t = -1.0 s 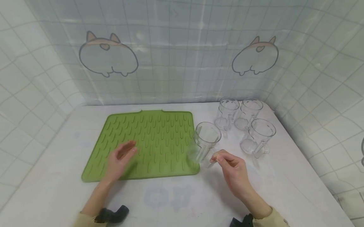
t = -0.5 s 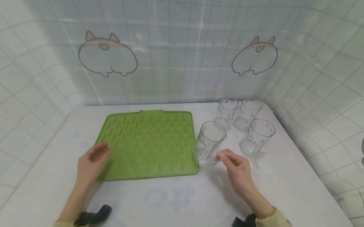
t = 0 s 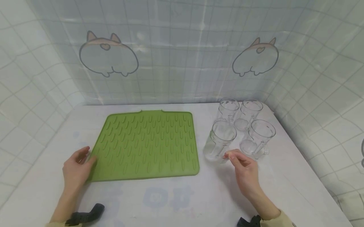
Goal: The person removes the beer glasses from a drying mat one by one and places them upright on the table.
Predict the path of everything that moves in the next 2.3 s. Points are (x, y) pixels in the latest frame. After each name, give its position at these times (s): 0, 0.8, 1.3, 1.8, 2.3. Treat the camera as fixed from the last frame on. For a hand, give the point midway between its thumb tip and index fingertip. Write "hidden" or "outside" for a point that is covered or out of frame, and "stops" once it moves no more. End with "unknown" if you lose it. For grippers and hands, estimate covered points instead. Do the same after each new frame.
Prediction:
clear glass beer mug: (220, 141) (231, 140) (231, 140) stops
right hand: (223, 155) (232, 152) (233, 153) stops

